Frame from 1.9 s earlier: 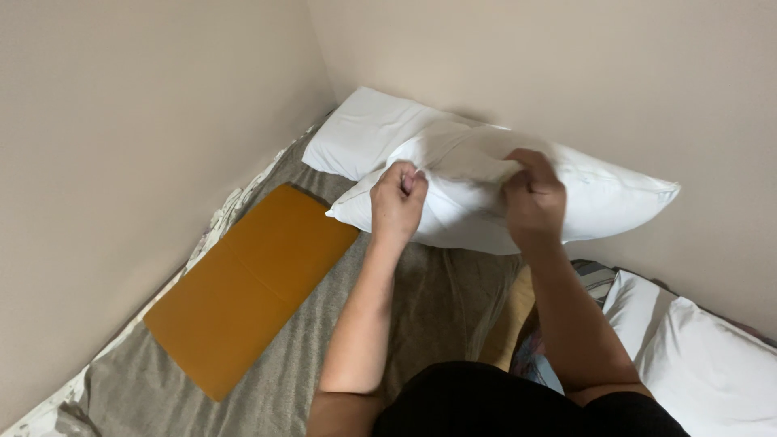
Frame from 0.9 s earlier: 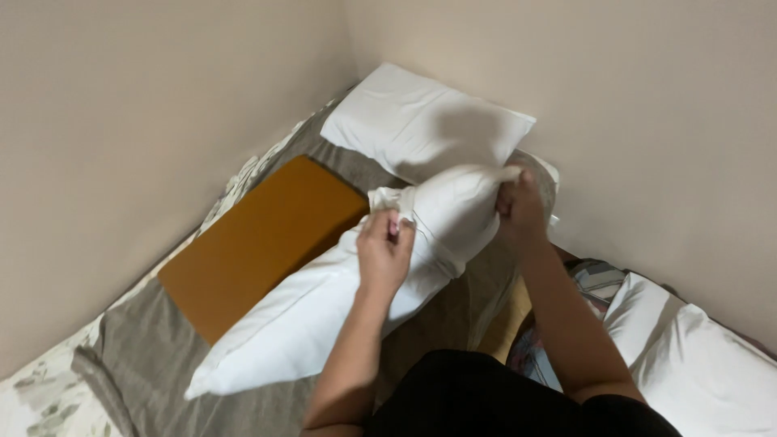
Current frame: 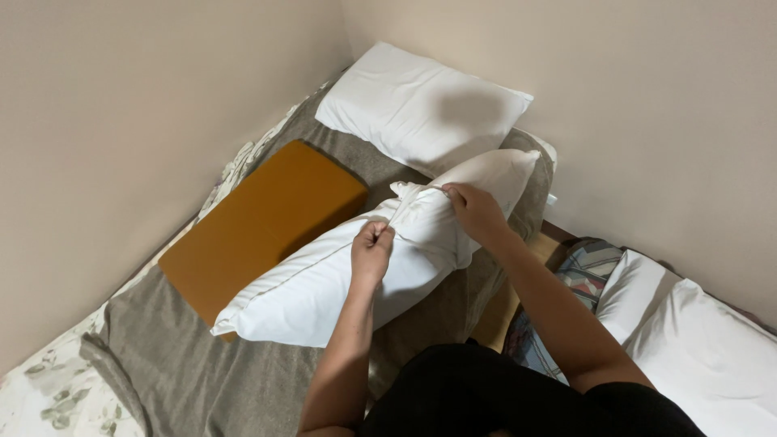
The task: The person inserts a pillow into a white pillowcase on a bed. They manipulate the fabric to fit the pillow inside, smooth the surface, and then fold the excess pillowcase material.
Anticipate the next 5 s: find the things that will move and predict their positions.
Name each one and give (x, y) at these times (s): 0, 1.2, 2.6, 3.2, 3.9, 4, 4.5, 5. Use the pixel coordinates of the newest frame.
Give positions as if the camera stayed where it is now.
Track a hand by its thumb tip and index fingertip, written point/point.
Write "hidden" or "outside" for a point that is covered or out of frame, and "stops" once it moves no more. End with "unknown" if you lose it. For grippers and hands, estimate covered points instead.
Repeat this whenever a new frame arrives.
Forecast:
white pillow with green logos: (388, 251) (398, 263) (389, 239) (388, 234) (376, 225) (383, 242) (375, 256) (365, 262)
white pillowcase: (346, 273) (342, 292) (320, 276) (326, 266) (332, 254) (336, 262) (318, 268) (291, 274)
left hand: (388, 228)/(390, 230) (394, 220)/(387, 223) (394, 258)/(392, 259) (407, 242)/(406, 251) (433, 264)/(421, 260) (437, 263)/(423, 264) (410, 245)/(412, 251) (390, 214)/(385, 225)
right hand: (450, 188)/(443, 184) (419, 212)/(417, 208) (403, 259)/(400, 243) (416, 272)/(421, 253) (406, 236)/(419, 238) (400, 228)/(414, 232) (413, 254)/(419, 249) (418, 279)/(415, 264)

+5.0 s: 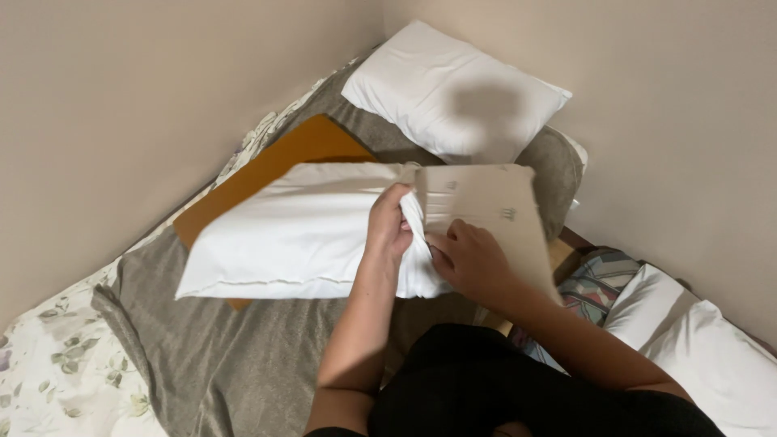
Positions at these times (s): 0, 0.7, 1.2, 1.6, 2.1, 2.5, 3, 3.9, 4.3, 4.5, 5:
white pillow with green logos: (382, 231) (423, 214) (422, 193) (418, 156) (424, 158) (423, 155) (430, 210) (408, 230) (412, 226) (412, 226) (420, 234)
white pillowcase: (310, 233) (361, 228) (360, 198) (349, 154) (351, 158) (349, 159) (359, 218) (326, 249) (330, 241) (330, 240) (339, 251)
left hand: (413, 186)/(407, 196) (428, 162)/(421, 170) (440, 137)/(436, 138) (436, 158)/(427, 152) (438, 160)/(431, 157) (429, 155)/(431, 151) (412, 181)/(415, 177) (360, 226)/(362, 231) (400, 261)/(392, 261) (395, 253)/(383, 259) (341, 273)/(342, 270)
right hand: (433, 253)/(432, 239) (483, 199)/(471, 196) (466, 205)/(475, 195) (434, 156)/(437, 157) (446, 162)/(443, 153) (449, 171)/(455, 134) (456, 180)/(469, 186) (383, 238)/(377, 221) (386, 231)/(387, 214) (384, 239)/(389, 217) (393, 247)/(402, 222)

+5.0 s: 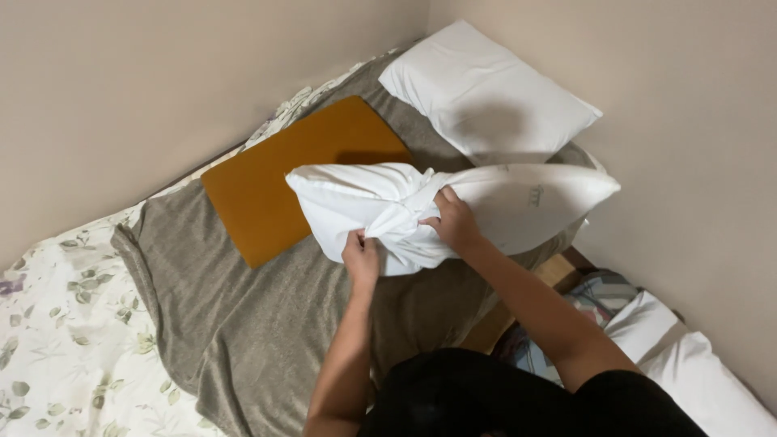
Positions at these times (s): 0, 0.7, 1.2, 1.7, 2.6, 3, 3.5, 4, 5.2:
white pillow with green logos: (449, 212) (456, 227) (454, 231) (456, 225) (444, 223) (444, 212) (432, 233) (433, 214) (417, 225)
white pillowcase: (370, 215) (369, 234) (365, 238) (361, 232) (348, 217) (345, 211) (353, 224) (358, 212) (361, 215)
left hand: (367, 236)/(369, 234) (428, 191)/(411, 198) (406, 200)/(402, 203) (378, 195)/(371, 195) (404, 244)/(385, 252) (402, 231)/(396, 244) (412, 215)/(404, 226) (401, 235)/(396, 237) (410, 251)/(410, 255)
right hand: (422, 220)/(434, 199) (417, 231)/(421, 203) (429, 240)/(422, 215) (421, 227)/(425, 198) (415, 230)/(415, 192) (424, 246)/(424, 228) (408, 262)/(424, 253) (405, 254)/(418, 249) (440, 267)/(431, 295)

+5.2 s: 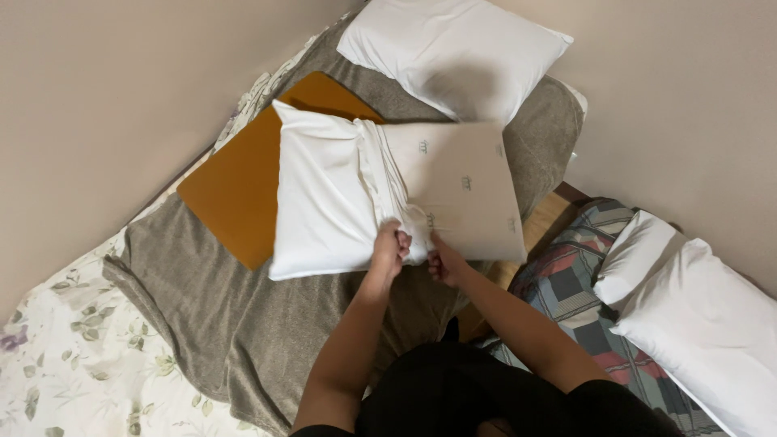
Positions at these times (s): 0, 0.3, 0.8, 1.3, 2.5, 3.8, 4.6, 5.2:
white pillow with green logos: (398, 194) (393, 200) (390, 217) (381, 205) (415, 190) (418, 195) (407, 202) (410, 200)
white pillowcase: (340, 197) (334, 194) (320, 222) (313, 206) (299, 225) (301, 226) (283, 234) (296, 228)
left hand: (397, 222)/(398, 226) (396, 202)/(392, 211) (368, 180)/(375, 189) (414, 199)/(406, 202) (310, 202)/(305, 216) (313, 239)/(297, 232) (325, 262)/(313, 250) (313, 218)/(314, 209)
right hand: (431, 231)/(428, 259) (435, 232)/(435, 253) (435, 209)/(441, 218) (434, 176)/(435, 184) (445, 146)/(436, 151) (339, 213)/(341, 186) (304, 221)/(312, 213) (313, 214)/(317, 201)

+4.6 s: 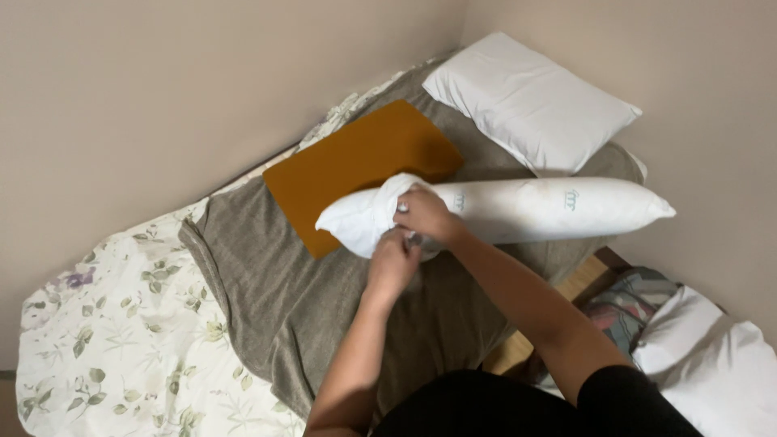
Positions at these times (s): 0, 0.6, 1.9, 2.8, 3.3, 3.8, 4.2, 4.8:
white pillow with green logos: (498, 212) (497, 213) (503, 224) (522, 210) (522, 211) (524, 214) (524, 213) (523, 202)
white pillowcase: (376, 218) (386, 217) (374, 233) (389, 270) (388, 270) (384, 270) (384, 265) (402, 263)
left hand: (416, 248)/(405, 236) (410, 208)/(409, 202) (353, 233)/(351, 216) (365, 230)/(362, 218) (355, 222)/(355, 213) (359, 219)/(365, 209) (365, 219)/(357, 203) (378, 201)/(360, 182)
right hand: (393, 214)/(400, 210) (402, 210)/(405, 200) (419, 209)/(424, 215) (421, 202)/(422, 188) (384, 226)/(384, 191) (381, 214)/(388, 205) (390, 208)/(395, 207) (504, 184)/(503, 179)

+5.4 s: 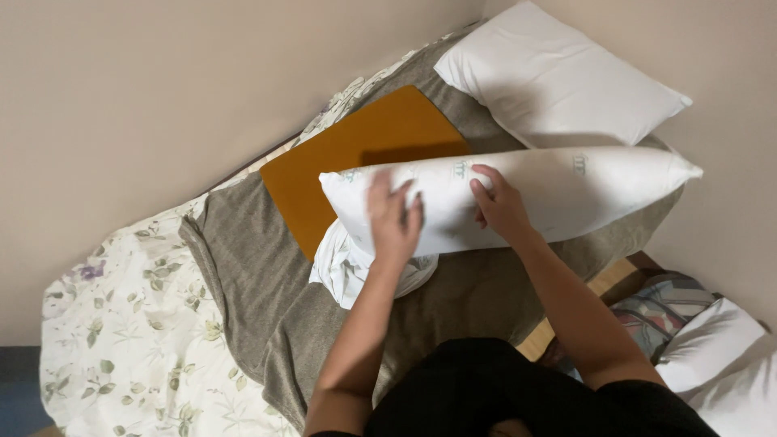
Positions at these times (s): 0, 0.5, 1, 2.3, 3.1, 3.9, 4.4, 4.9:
white pillow with green logos: (504, 200) (497, 197) (488, 185) (427, 183) (383, 174) (380, 147) stops
left hand: (419, 198)/(410, 181) (454, 184)/(449, 167) (459, 189)/(450, 175) (366, 158)/(359, 165) (342, 132)/(340, 140) (353, 137)/(358, 132) (347, 144)/(351, 142) (399, 178)/(412, 186)
right hand: (472, 181)/(473, 171) (510, 171)/(494, 201) (488, 149)/(483, 178) (436, 129)/(428, 163) (385, 116)/(374, 128) (369, 93)/(360, 102) (388, 129)/(379, 138) (423, 177)/(418, 194)

